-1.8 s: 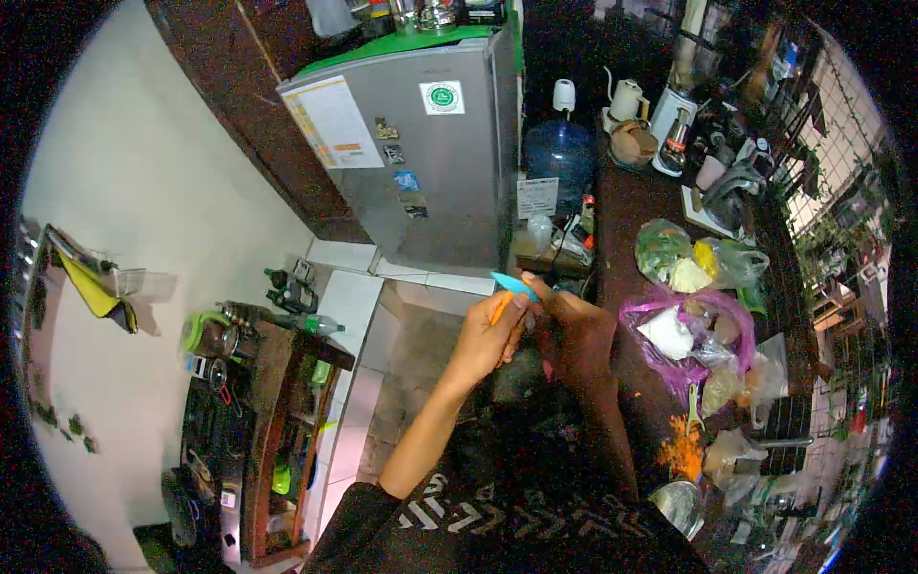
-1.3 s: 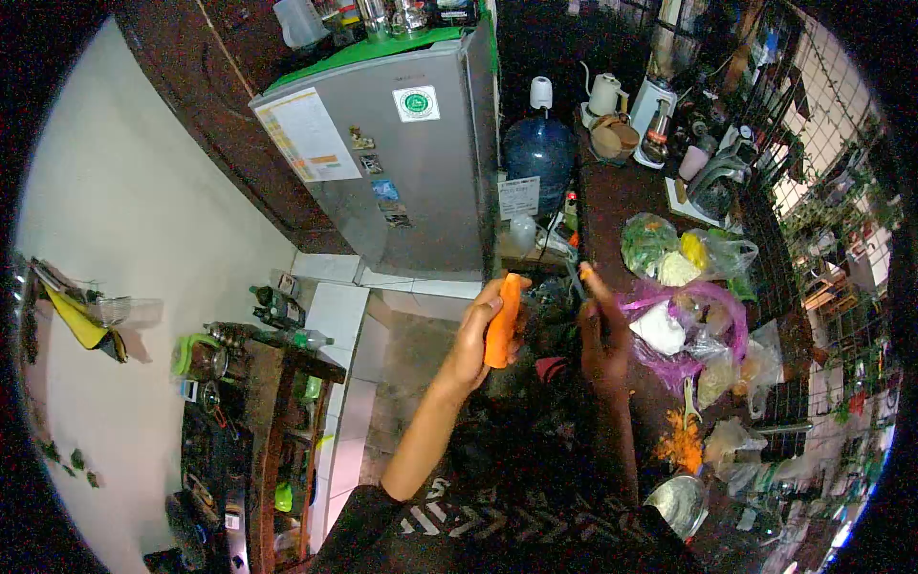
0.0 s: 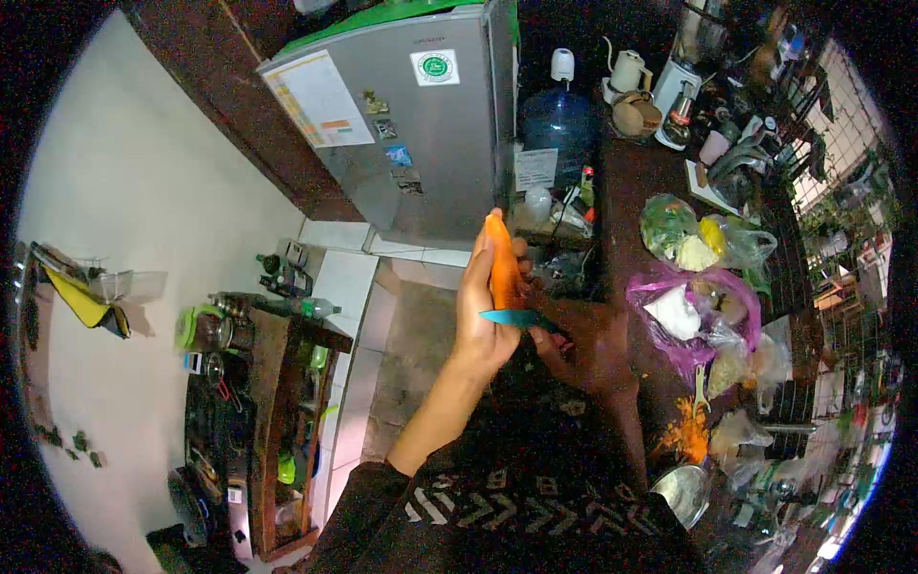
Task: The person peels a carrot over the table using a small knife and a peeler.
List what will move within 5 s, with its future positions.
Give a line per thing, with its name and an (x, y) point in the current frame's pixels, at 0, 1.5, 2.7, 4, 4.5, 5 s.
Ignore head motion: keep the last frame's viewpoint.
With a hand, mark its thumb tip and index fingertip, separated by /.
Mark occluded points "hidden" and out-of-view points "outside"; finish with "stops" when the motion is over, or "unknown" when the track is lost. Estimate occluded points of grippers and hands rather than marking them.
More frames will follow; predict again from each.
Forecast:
peeled carrot: (502, 267) (494, 248) (556, 248) (560, 270) (563, 268) (604, 280)
small blue knife: (522, 319) (531, 289) (603, 292) (575, 277) (617, 256) (691, 280)
left hand: (487, 239)/(501, 216) (468, 230)/(484, 199) (561, 267)/(543, 213) (575, 287)/(567, 221) (582, 276)/(575, 234) (605, 257)/(625, 242)
right hand: (537, 331)/(528, 289) (539, 300)/(536, 265) (573, 290)/(565, 278) (577, 290)/(589, 240) (612, 266)/(623, 226) (684, 301)/(695, 275)

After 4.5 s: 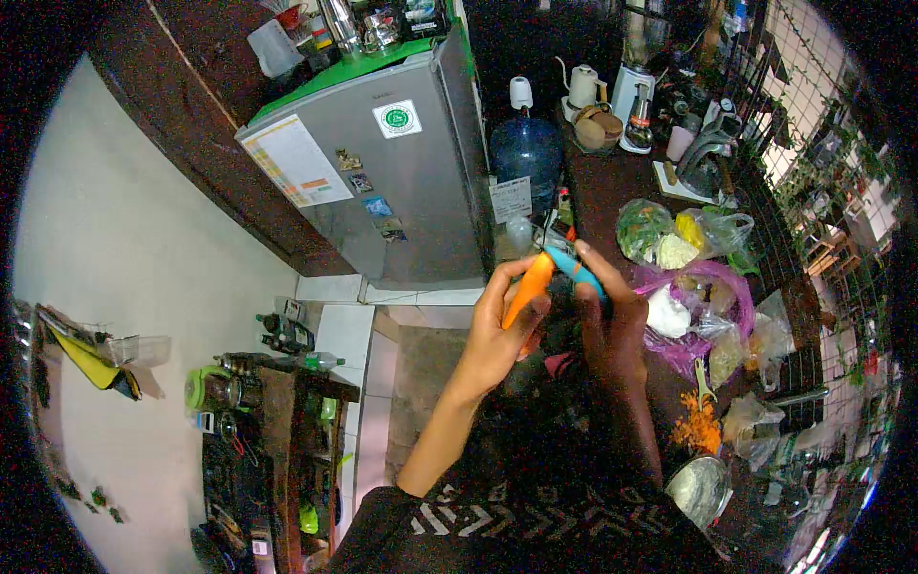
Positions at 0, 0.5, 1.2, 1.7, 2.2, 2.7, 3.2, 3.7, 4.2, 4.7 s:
peeled carrot: (528, 291) (570, 296) (634, 328) (641, 359) (612, 363) (650, 376) (655, 392) (643, 369) (642, 368) (650, 364)
small blue knife: (577, 271) (655, 280) (657, 340) (662, 365) (631, 390) (650, 413) (676, 422) hidden hidden hidden
pale green peeler: (703, 380) (703, 380) (703, 380) (703, 380) (703, 380) (703, 380) (703, 380) (703, 380) (711, 375) (720, 369)
left hand: (546, 296)/(536, 258) (566, 275)/(586, 256) (631, 296)/(659, 316) (647, 329)/(672, 336) (637, 384)/(621, 359) (667, 361)/(660, 364) (665, 378)/(664, 373) (635, 366)/(635, 353) (627, 371)/(641, 362) (641, 368)/(655, 358)
right hand: (573, 281)/(579, 242) (655, 300)/(664, 273) (675, 364)/(680, 334) (674, 389)/(686, 359) (640, 407)/(654, 381) (648, 431)/(671, 417) (666, 430)/(691, 428) (687, 379)/(702, 376) (695, 384)/(707, 370) (715, 378)/(721, 375)

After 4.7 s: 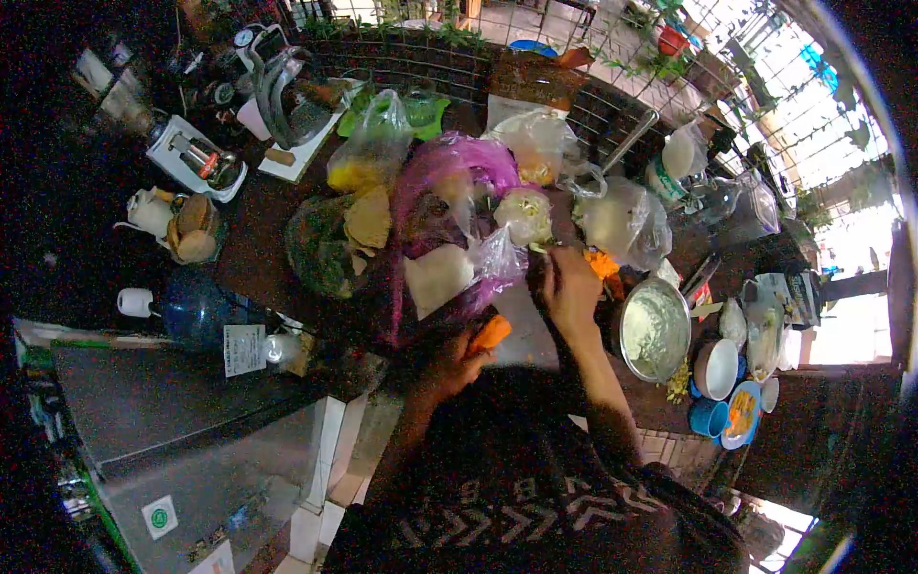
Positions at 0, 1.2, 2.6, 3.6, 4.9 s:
peeled carrot: (489, 336) (498, 324) (516, 356) (543, 370) (540, 383)
pale green peeler: (542, 250) (520, 350) (531, 333) stops
left hand: (489, 351)/(484, 322) (504, 323)/(501, 310) (544, 350)/(525, 340) (559, 356)/(549, 352) (549, 364)/(538, 344)
right hand: (549, 261)/(550, 252) (532, 368)/(522, 355) (574, 357)/(571, 354) (570, 371)/(571, 377) (659, 369)/(651, 361)

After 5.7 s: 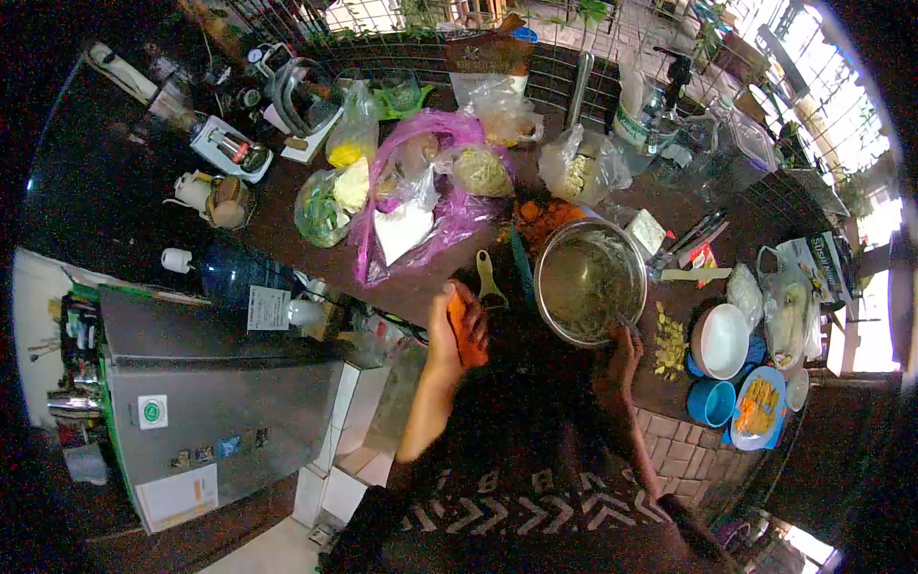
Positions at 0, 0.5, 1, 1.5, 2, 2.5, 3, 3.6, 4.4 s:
peeled carrot: (463, 327) (480, 312) (453, 332) (664, 432) (743, 456) (734, 467) (708, 455) (713, 443) (721, 433)
steel mixing bowl of batter with spoon: (590, 283) (563, 294) (525, 318) (711, 376) (799, 370) (777, 403) (833, 395) (830, 402) (816, 394)
left hand: (450, 285)/(469, 300) (493, 288)/(486, 281) (476, 317)/(473, 314) (675, 412)/(654, 399) (757, 429)/(748, 426) (747, 438)/(739, 438) (727, 441)/(722, 428) (732, 429)/(725, 423) (740, 421)/(729, 423)
right hand: (615, 325)/(615, 325) (603, 336)/(602, 327) (575, 349)/(574, 337) (737, 401)/(727, 390) (804, 408)/(804, 397) (790, 432)/(787, 425) (829, 432)/(828, 427) (826, 441)/(825, 436) (813, 435)/(811, 431)

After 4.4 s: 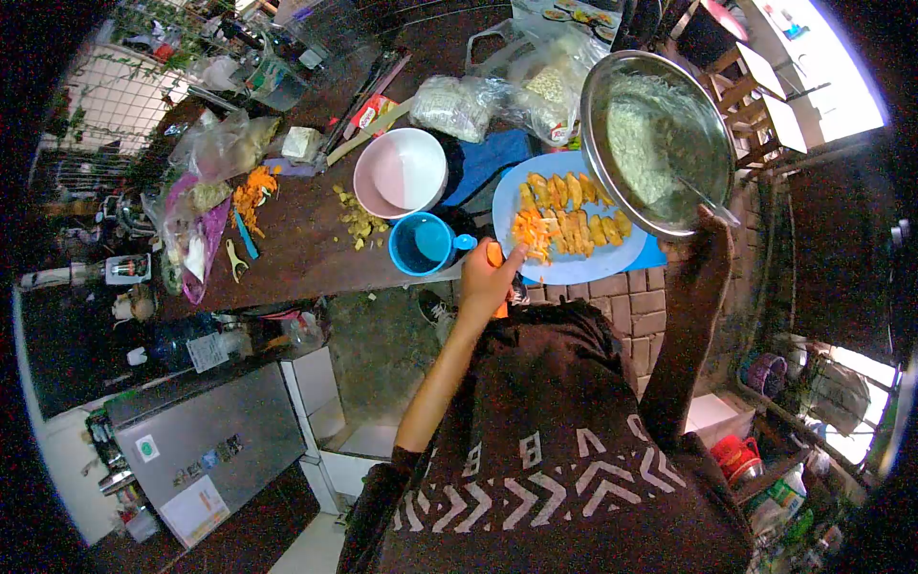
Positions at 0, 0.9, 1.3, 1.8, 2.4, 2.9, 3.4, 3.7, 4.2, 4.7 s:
peeled carrot: (496, 276) (499, 279) (493, 275) (510, 261) (514, 256) (515, 257) (513, 258) (507, 263) (498, 266) (484, 275)
steel mixing bowl of batter with spoon: (657, 143) (646, 150) (650, 152) (646, 152) (642, 153) (641, 155) (615, 153) (530, 140) (489, 117) (492, 107)
left hand: (524, 247)/(511, 257) (518, 258)/(504, 258) (514, 261)/(501, 263) (519, 255)/(509, 244) (521, 256)/(504, 239) (523, 256)/(505, 240) (522, 258)/(513, 241) (518, 260)/(508, 247) (509, 262)/(503, 248) (497, 268)/(494, 252)
right hand: (702, 215)/(695, 210) (691, 217)/(687, 208) (693, 220)/(685, 212) (687, 218)/(684, 207) (693, 225)/(681, 217) (690, 223)/(681, 213) (670, 214)/(665, 208) (584, 174)/(583, 170) (523, 139)/(522, 146) (523, 130)/(523, 136)

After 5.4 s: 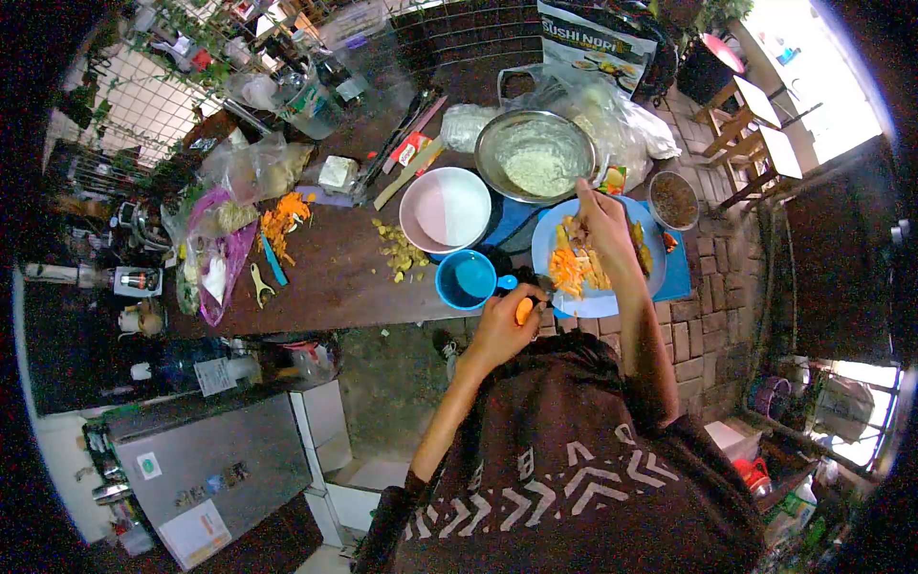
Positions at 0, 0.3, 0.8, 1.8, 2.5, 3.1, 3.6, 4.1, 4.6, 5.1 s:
peeled carrot: (524, 310) (523, 311) (398, 359) (246, 367) (224, 305) (212, 287) (204, 291) (207, 289) (208, 284) (234, 274)
small blue knife: (274, 263) (274, 263) (274, 263) (274, 263) (271, 243) (258, 288) (242, 292) (271, 276) (263, 273) (273, 269)
left hand: (540, 308)/(540, 298) (544, 312)/(542, 302) (360, 336)/(388, 346) (231, 362)/(238, 347) (214, 300)/(224, 287) (209, 286)/(213, 270) (204, 299)/(205, 283) (208, 297)/(212, 284) (209, 291)/(211, 282) (231, 283)/(241, 271)
right hand: (582, 183)/(577, 208) (589, 216)/(595, 252) (437, 362)/(450, 364) (267, 273)/(263, 255) (258, 236)/(262, 233) (266, 276)/(249, 271) (247, 284)/(229, 281) (282, 270)/(263, 262) (271, 273)/(258, 262) (281, 274)/(277, 255)

